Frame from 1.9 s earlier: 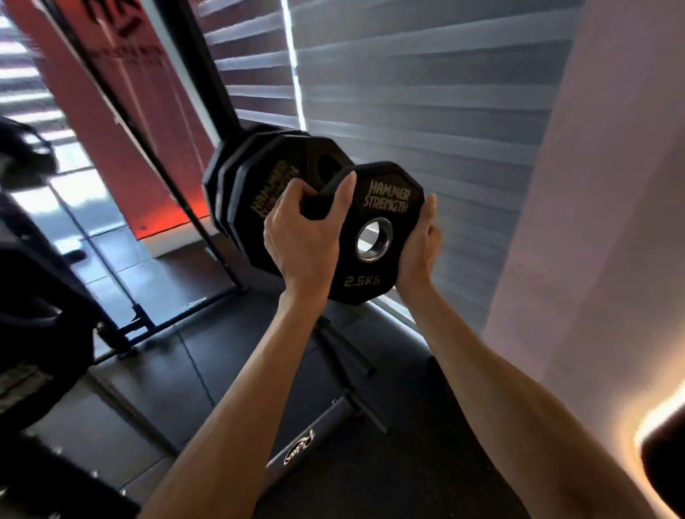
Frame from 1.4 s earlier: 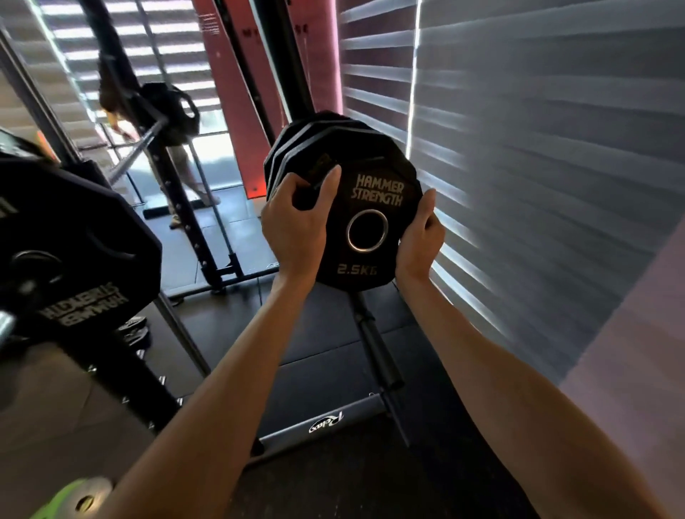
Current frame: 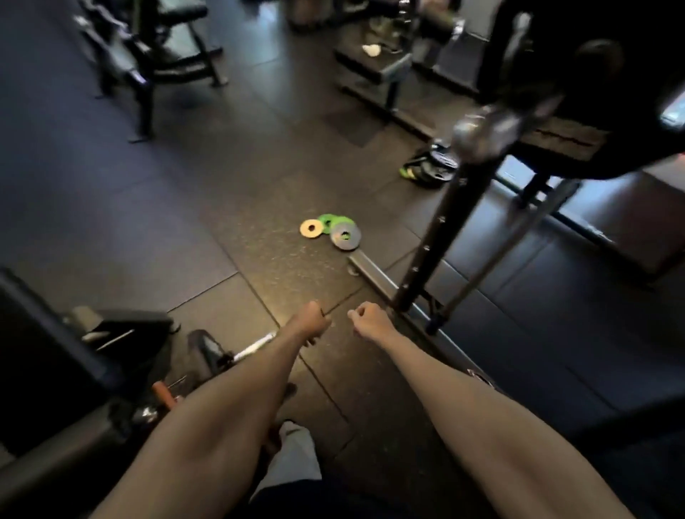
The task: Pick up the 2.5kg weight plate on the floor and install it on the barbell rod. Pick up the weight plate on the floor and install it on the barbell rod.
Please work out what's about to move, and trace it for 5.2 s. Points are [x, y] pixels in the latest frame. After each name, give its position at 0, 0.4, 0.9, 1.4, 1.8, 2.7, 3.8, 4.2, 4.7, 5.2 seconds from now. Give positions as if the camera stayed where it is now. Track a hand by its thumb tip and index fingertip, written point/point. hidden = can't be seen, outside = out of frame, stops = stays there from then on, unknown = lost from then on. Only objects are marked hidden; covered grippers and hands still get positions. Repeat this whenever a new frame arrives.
blue Rogue plate: [346, 235] [346, 235] [346, 235] [346, 235] [346, 235] [349, 237] [341, 204] [322, 179] [316, 193] [315, 254]
green Rogue plate: [341, 227] [341, 227] [341, 227] [341, 227] [341, 227] [345, 227] [337, 191] [337, 170] [320, 181] [334, 234]
left hand: [328, 318]/[322, 327] [236, 274]/[235, 282] [247, 218]/[245, 227] [306, 162]/[304, 169] [318, 185]/[316, 189] [342, 224]/[337, 225] [338, 185]/[339, 186] [339, 167]/[342, 162] [344, 181]/[336, 196] [347, 254]/[339, 247]
right hand: [350, 313]/[351, 321] [259, 270]/[268, 276] [267, 216]/[274, 222] [317, 178]/[319, 187] [326, 190]/[325, 196] [332, 242]/[345, 239] [346, 199]/[344, 208] [338, 177]/[329, 183] [322, 192]/[318, 197] [314, 275]/[303, 261]

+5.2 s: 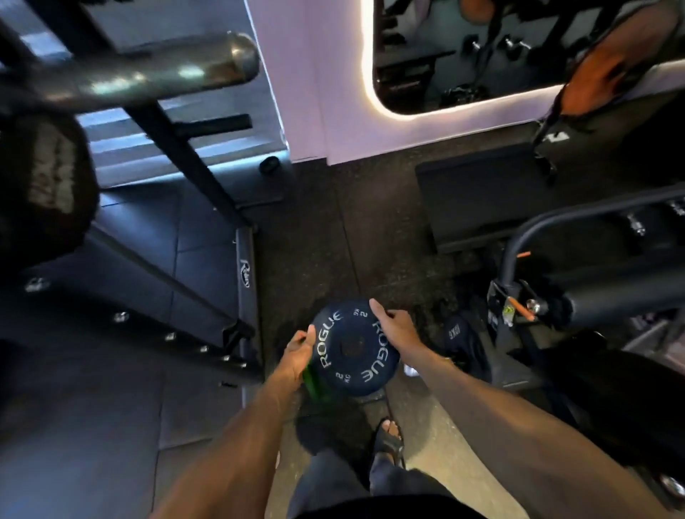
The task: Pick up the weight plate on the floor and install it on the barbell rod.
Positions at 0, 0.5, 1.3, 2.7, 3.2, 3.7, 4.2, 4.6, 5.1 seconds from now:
blue Rogue plate: [352, 347] [363, 255] [373, 163] [259, 129] [250, 127] [226, 134] [191, 134] stops
green Rogue plate: [310, 382] [326, 284] [359, 190] [284, 143] [285, 137] [288, 145] [265, 140] [255, 121] [250, 116]
left hand: [316, 329]/[319, 345] [331, 235]/[333, 249] [344, 152]/[347, 168] [252, 132]/[260, 144] [249, 131]/[256, 144] [267, 143]/[258, 152] [248, 148]/[257, 158] [244, 138]/[246, 145] [249, 133]/[255, 132]
right hand: [369, 302]/[373, 330] [383, 213]/[385, 239] [379, 125]/[390, 137] [240, 104]/[243, 104] [234, 105]/[234, 97] [218, 113]/[208, 114] [185, 112]/[171, 110] [265, 101]/[252, 110] [254, 100]/[247, 105]

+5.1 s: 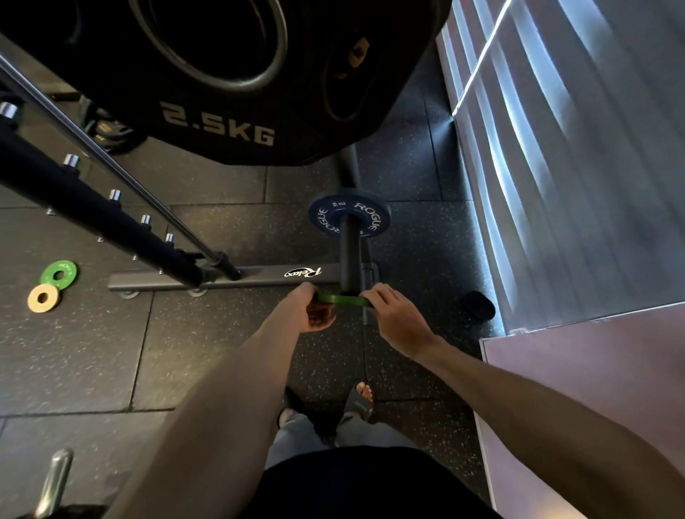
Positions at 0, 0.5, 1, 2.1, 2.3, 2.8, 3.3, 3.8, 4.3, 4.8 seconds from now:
green Rogue plate: [344, 300] [345, 296] [348, 253] [345, 239] stops
left hand: [320, 296]/[329, 304] [323, 287]/[336, 304] [327, 238]/[336, 256] [170, 352]/[175, 361] [84, 420]/[100, 426] outside outside outside outside [6, 304]/[11, 306]
right hand: [372, 308]/[361, 295] [372, 304]/[363, 292] [372, 253]/[365, 251] [204, 335]/[206, 328] [128, 400]/[138, 390] outside outside outside outside [26, 286]/[38, 287]

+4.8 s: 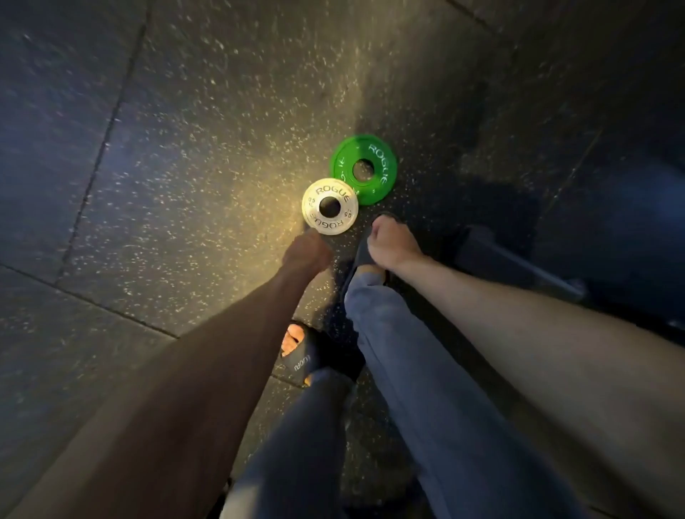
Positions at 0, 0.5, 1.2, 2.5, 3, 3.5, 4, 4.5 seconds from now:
green Rogue plate: [363, 169] [362, 168] [392, 213] outside outside outside outside outside
small white Rogue plate: [330, 207] [330, 207] [337, 195] outside outside outside outside outside
left hand: [322, 245]/[315, 239] [317, 204]/[298, 181] [342, 196]/[352, 218] outside outside outside outside outside
right hand: [376, 234]/[380, 231] [364, 173]/[402, 158] [393, 205]/[424, 226] outside outside outside outside outside

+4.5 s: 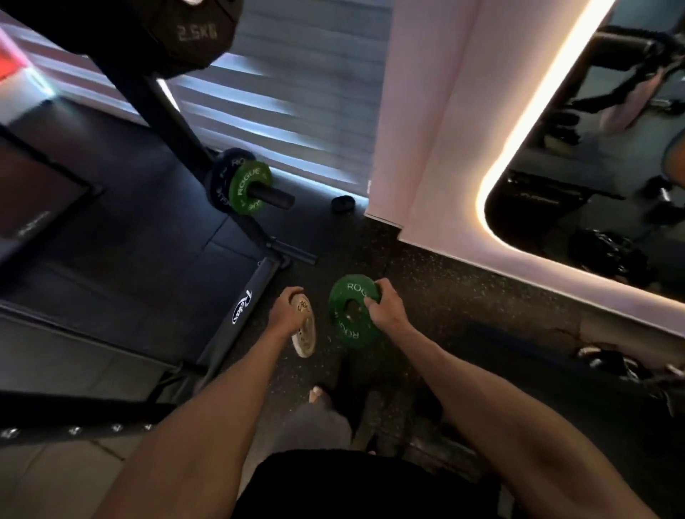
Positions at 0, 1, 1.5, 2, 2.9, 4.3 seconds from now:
green Rogue plate: [355, 310] [296, 199] [283, 188] [268, 175] stops
small white Rogue plate: [303, 324] [275, 251] [288, 246] [276, 238] [296, 209] [275, 196]
left hand: [304, 317]/[303, 293] [274, 214]/[268, 221] [273, 212]/[265, 218] [258, 214]/[242, 216] [286, 199]/[279, 204] [264, 214]/[259, 216]
right hand: [368, 298]/[372, 290] [299, 191]/[297, 186] [287, 181]/[284, 179] [271, 173]/[265, 165] [301, 190]/[299, 187] [305, 190]/[302, 187]

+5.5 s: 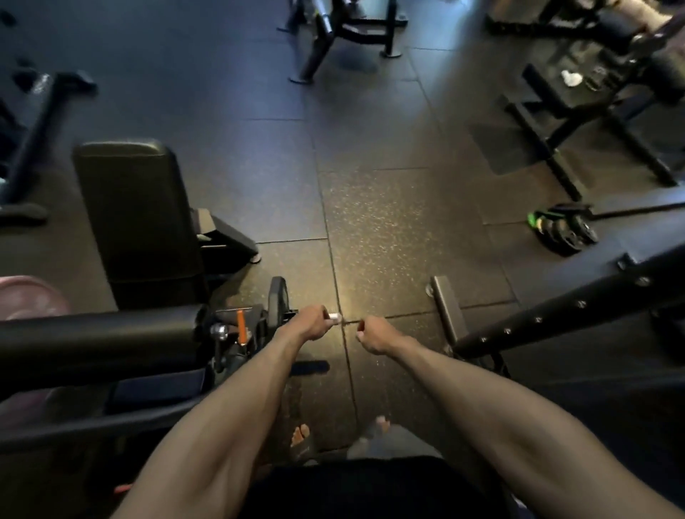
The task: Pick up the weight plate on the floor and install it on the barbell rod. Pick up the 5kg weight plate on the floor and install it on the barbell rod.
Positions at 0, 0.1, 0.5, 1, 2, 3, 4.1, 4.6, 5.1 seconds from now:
black 5kg Hammer Strength plate: [583, 228] [583, 228] [583, 228] [583, 228] [583, 228] [583, 228] [577, 234] [611, 243] outside
left hand: [336, 319]/[327, 321] [325, 308]/[318, 309] [340, 249]/[337, 255] [410, 165]/[407, 172] [557, 118]/[551, 124] [639, 163]/[632, 167] [583, 223]/[583, 222] [610, 231]/[610, 232] outside
right hand: [360, 333]/[361, 337] [351, 318]/[351, 320] [365, 247]/[365, 252] [436, 179]/[435, 186] [562, 129]/[555, 136] [641, 173]/[639, 171] [586, 241]/[589, 253] [626, 250]/[630, 257] outside

